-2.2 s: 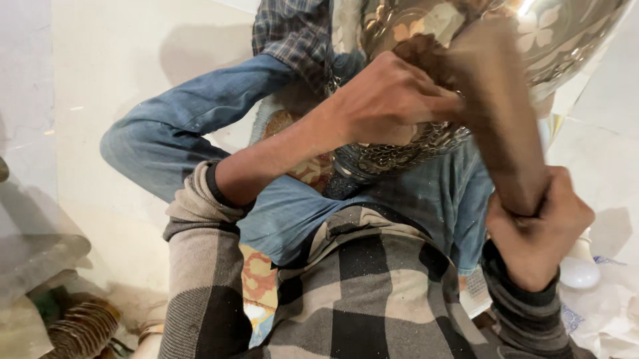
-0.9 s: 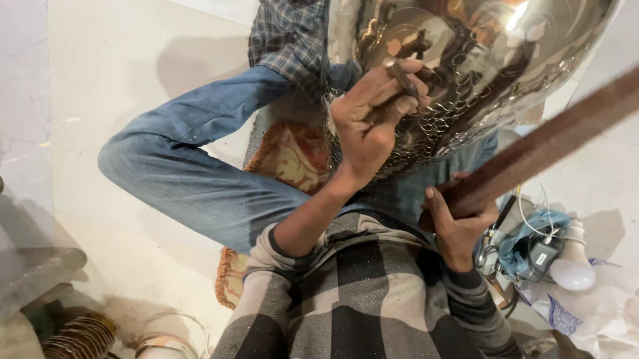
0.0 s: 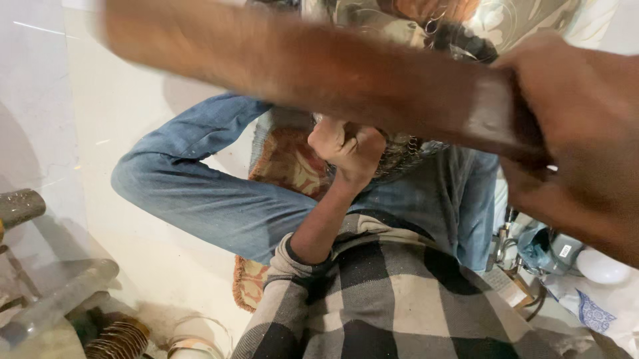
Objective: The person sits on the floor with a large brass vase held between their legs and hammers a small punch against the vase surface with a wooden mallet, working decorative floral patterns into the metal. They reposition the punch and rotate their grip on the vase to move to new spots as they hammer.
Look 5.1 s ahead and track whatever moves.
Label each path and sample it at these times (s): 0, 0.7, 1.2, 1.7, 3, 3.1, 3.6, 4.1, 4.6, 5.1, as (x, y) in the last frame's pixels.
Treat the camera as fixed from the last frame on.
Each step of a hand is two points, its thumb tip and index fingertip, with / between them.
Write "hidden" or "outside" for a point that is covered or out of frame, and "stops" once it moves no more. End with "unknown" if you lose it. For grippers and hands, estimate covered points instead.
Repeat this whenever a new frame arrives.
flat wooden mallet stick: (334, 80) (346, 95) (403, 91) (431, 91) (386, 114) (377, 103) (372, 105) (379, 91) (418, 125) (505, 216)
left hand: (355, 108)/(355, 96) (354, 114)/(365, 103) (356, 111)/(368, 103) (364, 125)/(384, 106) (356, 134)/(365, 127) (360, 130)/(367, 125) (362, 124)/(377, 109) (368, 129)/(385, 110) (376, 146)/(394, 129) (405, 139)/(442, 144)
right hand: (496, 148)/(496, 94) (519, 141)/(503, 91) (542, 145)/(524, 91) (512, 167)/(512, 109) (524, 172)/(515, 124) (516, 170)/(501, 113) (512, 155)/(507, 103) (499, 162)/(506, 112) (500, 184)/(518, 148) (446, 205)/(469, 198)

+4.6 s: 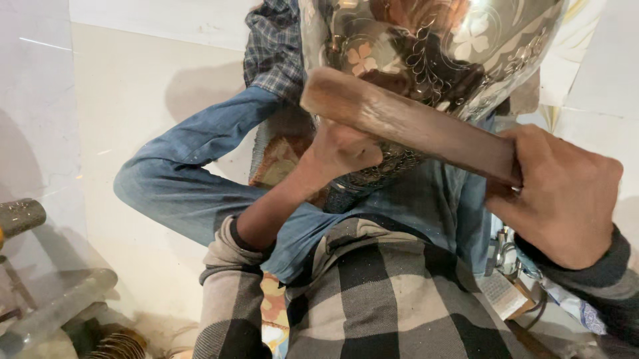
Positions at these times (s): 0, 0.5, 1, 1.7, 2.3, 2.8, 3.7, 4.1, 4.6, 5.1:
flat wooden mallet stick: (414, 128) (501, 216) (488, 150) (369, 123) (344, 109) (307, 131) (476, 167) (471, 187) (438, 92) (374, 144)
small metal punch: hidden (439, 173) (382, 115) hidden hidden hidden hidden (439, 116) (388, 133) hidden
left hand: (375, 148)/(391, 131) (402, 141)/(437, 145) (375, 118)/(387, 103) (366, 128)/(373, 117) (359, 131)/(362, 125) (375, 137)/(372, 119) (402, 149)/(435, 142) (401, 124)/(441, 116) (367, 128)/(385, 118) (390, 142)/(386, 123)
right hand: (494, 183)/(510, 147) (444, 207)/(466, 199) (423, 187)/(436, 189) (509, 160)/(509, 122) (493, 157)/(476, 105) (466, 151)/(466, 110) (456, 190)/(498, 174) (421, 192)/(438, 188) (455, 157)/(478, 148) (497, 184)/(499, 143)

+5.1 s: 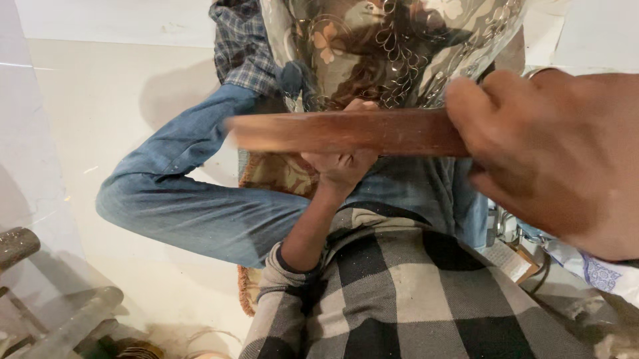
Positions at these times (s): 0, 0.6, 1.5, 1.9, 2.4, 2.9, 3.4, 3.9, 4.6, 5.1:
flat wooden mallet stick: (354, 133) (339, 140) (372, 126) (452, 130) (444, 167) (393, 113) (339, 151) (358, 116) (310, 164) (535, 80)
left hand: (372, 129)/(367, 108) (362, 137)/(362, 112) (377, 133)/(379, 111) (374, 145)/(397, 119) (394, 138)/(397, 132) (363, 133)/(373, 120) (381, 138)/(376, 116) (355, 124)/(355, 119) (390, 143)/(380, 118) (257, 126)/(233, 111)
right hand: (487, 160)/(484, 117) (461, 140)/(461, 116) (495, 167)/(491, 123) (472, 184)/(492, 157) (423, 180)/(446, 179) (492, 163)/(502, 126) (474, 149)/(477, 115) (471, 148)/(457, 103) (471, 150)/(481, 120) (444, 141)/(465, 132)

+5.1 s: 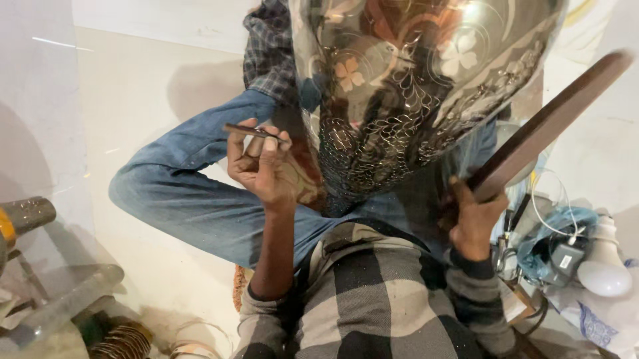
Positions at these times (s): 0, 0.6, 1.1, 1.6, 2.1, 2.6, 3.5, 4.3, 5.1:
flat wooden mallet stick: (547, 128) (551, 152) (424, 97) (381, 88) (361, 70) (485, 82) (635, 148) (461, 102) (475, 99)
small metal punch: (254, 132) (371, 86) hidden hidden hidden hidden (449, 87) hidden hidden
left hand: (272, 136)/(252, 120) (383, 95)/(379, 77) (396, 115)/(385, 100) (386, 123)/(392, 108) (394, 130)/(397, 97) (411, 111)/(433, 94) (397, 108)/(438, 72) (387, 124)/(394, 101) (384, 119)/(406, 103)
right hand: (451, 173)/(472, 167) (456, 185)/(478, 172) (516, 174)/(527, 123) (560, 112)/(525, 69) (557, 125)/(540, 78) (582, 169)/(587, 140) (543, 159)/(570, 146) (578, 157)/(597, 138) (575, 171)/(592, 152)

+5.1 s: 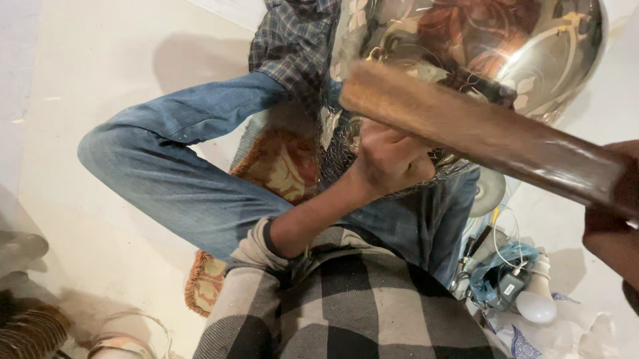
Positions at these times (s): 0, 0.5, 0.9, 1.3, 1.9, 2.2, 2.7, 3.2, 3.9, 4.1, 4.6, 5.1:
flat wooden mallet stick: (484, 135) (542, 128) (609, 171) (486, 123) (512, 185) (469, 193) (488, 176) (629, 63) (606, 43) outside outside outside
small metal punch: hidden (494, 140) (488, 147) (391, 127) (271, 103) (130, 173) (386, 40) (493, 22) (504, 23) (505, 22) (543, 29) (583, 37)
left hand: (421, 136)/(453, 126) (437, 131)/(500, 130) (433, 136)/(486, 124) (412, 131)/(441, 120) (286, 113)/(270, 87) (150, 170)/(121, 152) (392, 67)/(391, 28) (490, 52)/(505, 5) (471, 51)/outside (470, 46)/outside (508, 51)/(526, 28) (512, 56)/(596, 23)
right hand: (559, 215)/(575, 202) (525, 214)/(555, 211) (545, 210)/(574, 200) (561, 202)/(579, 167) (445, 205)/(460, 202) (424, 214)/(427, 207) (430, 209)/(436, 210) (523, 153)/(536, 154) (585, 85)/(629, 54) (591, 58)/(600, 46) (607, 93)/(626, 74) (609, 149)/(638, 126)

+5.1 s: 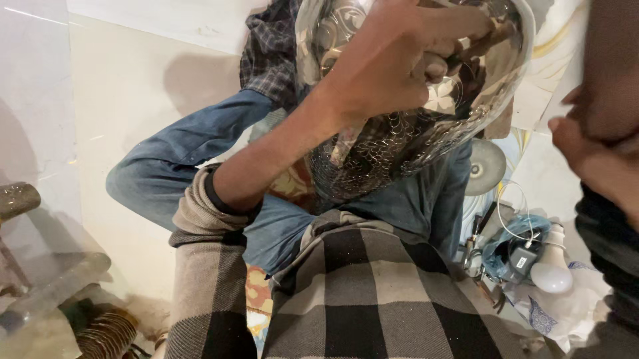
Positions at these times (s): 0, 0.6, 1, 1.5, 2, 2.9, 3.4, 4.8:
flat wooden mallet stick: (611, 65) (559, 185) (495, 163) (575, 33) outside outside outside (516, 47)
small metal punch: (481, 42) (472, 112) (451, 21) (451, 39) (421, 40) (400, 56) (395, 62) (463, 89)
left hand: (431, 63)/(483, 32) (442, 96)/(490, 106) (427, 50)/(467, 3) (407, 58)/(458, 13) (389, 59)/(415, 24) (378, 78)/(394, 32) (380, 81)/(388, 44) (404, 79)/(462, 71)
right hand: (558, 125)/(584, 100) (465, 203)/(483, 202) (428, 203)/(439, 204) (530, 127)/(562, 113) (566, 69)/(564, 13) (538, 61)/(552, 8) (532, 72)/outside (539, 133)/(562, 111)

